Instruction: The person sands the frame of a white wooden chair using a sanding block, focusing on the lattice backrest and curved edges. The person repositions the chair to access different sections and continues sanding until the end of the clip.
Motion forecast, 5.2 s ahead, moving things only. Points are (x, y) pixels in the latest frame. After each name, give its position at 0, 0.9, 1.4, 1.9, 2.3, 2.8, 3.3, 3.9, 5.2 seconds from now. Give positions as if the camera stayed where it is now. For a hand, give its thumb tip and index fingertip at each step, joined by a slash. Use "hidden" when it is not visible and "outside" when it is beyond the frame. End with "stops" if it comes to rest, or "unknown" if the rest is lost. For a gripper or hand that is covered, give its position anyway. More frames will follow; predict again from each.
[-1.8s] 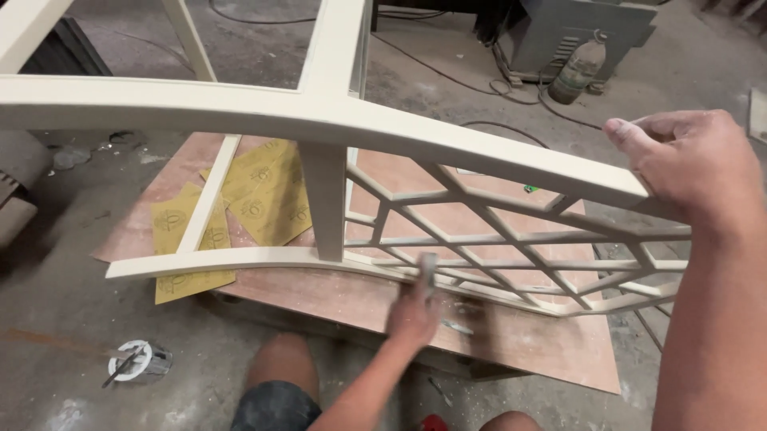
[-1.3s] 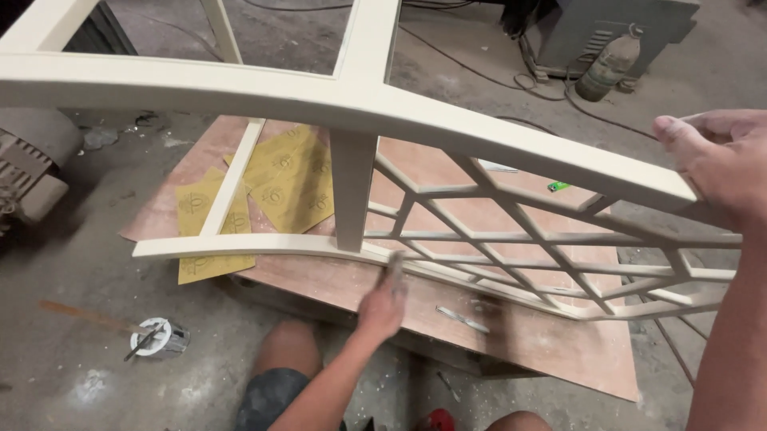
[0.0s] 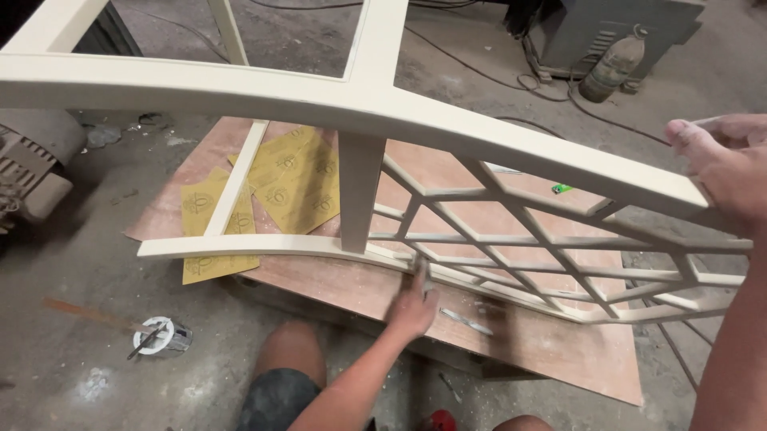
white wooden lattice-back chair: (362, 151) (355, 150) (347, 147) (345, 156) (339, 160) (339, 160) (346, 162) (345, 171) (340, 172)
small gray sanding block: (421, 269) (435, 286) (407, 268) (447, 289) (434, 304) (417, 353) (459, 286) stops
left hand: (431, 285)/(416, 252) (439, 307)/(438, 275) (417, 278)/(414, 262) (454, 308)/(455, 276) (438, 325)/(432, 297) (391, 349)/(402, 295) (320, 53)/(307, 45) (331, 56)/(315, 66) (333, 59)/(316, 55)
right hand: (668, 122)/(675, 142) (667, 121)/(674, 142) (663, 122)/(670, 139) (665, 124)/(671, 142) outside (413, 374)/(428, 362) (451, 289)/(467, 281) (450, 283)/(468, 280) (445, 281)/(456, 276)

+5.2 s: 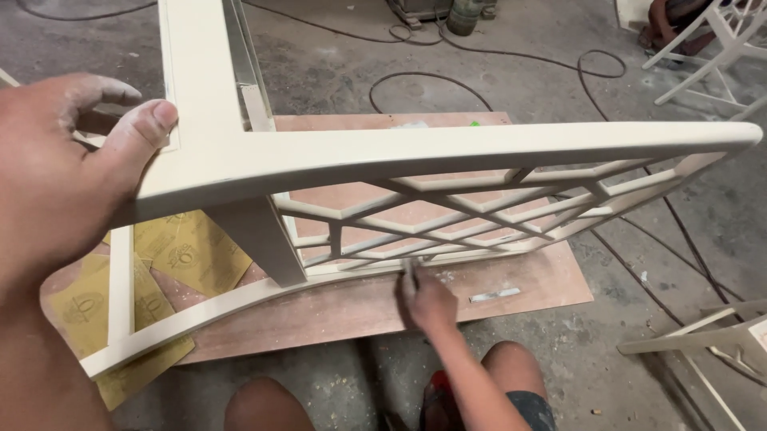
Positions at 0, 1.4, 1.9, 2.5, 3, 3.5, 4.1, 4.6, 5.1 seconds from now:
white wooden lattice-back chair: (243, 215) (274, 203) (273, 206) (277, 202) (278, 203) (277, 206) (274, 208) (276, 209) (281, 207)
small gray sanding block: (411, 273) (321, 279) (344, 276) (324, 282) (324, 281) (322, 282) (331, 297) (322, 293) (320, 293)
left hand: (166, 104)/(142, 100) (169, 98)/(142, 142) (166, 101)/(135, 147) (169, 97)/(136, 149) (174, 99)/(124, 159) (174, 100)/(148, 141) (171, 104)/(147, 146) (172, 103)/(149, 138) (175, 102)/(142, 147)
right hand: (399, 272)/(407, 260) (314, 290)/(317, 272) (346, 284)/(340, 264) (315, 295)/(318, 269) (317, 296)/(319, 273) (307, 293)/(316, 270) (332, 313)/(323, 285) (320, 306)/(315, 280) (316, 304)/(314, 279)

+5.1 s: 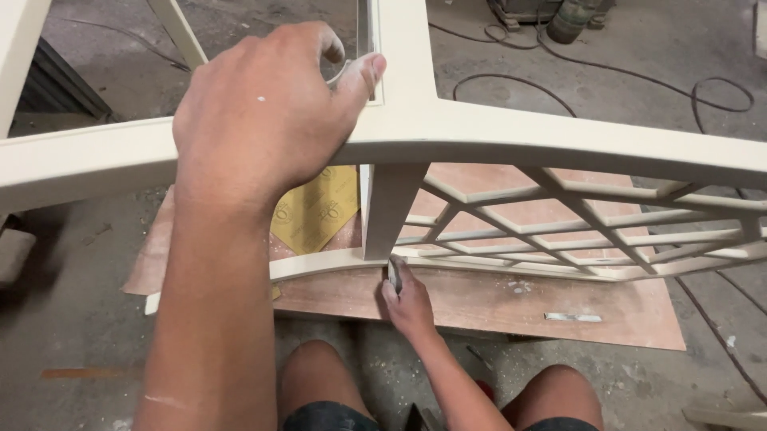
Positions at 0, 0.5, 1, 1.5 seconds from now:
white wooden lattice-back chair: (399, 180) (398, 180) (373, 177) (339, 178)
small gray sanding block: (394, 273) (401, 277) (546, 287) (565, 287)
left hand: (374, 60)/(326, 98) (382, 60)/(337, 89) (344, 60)/(318, 65) (299, 62)/(283, 67)
right hand: (390, 282)/(390, 258) (396, 287)/(402, 261) (539, 292)/(540, 274) (556, 290)/(556, 278)

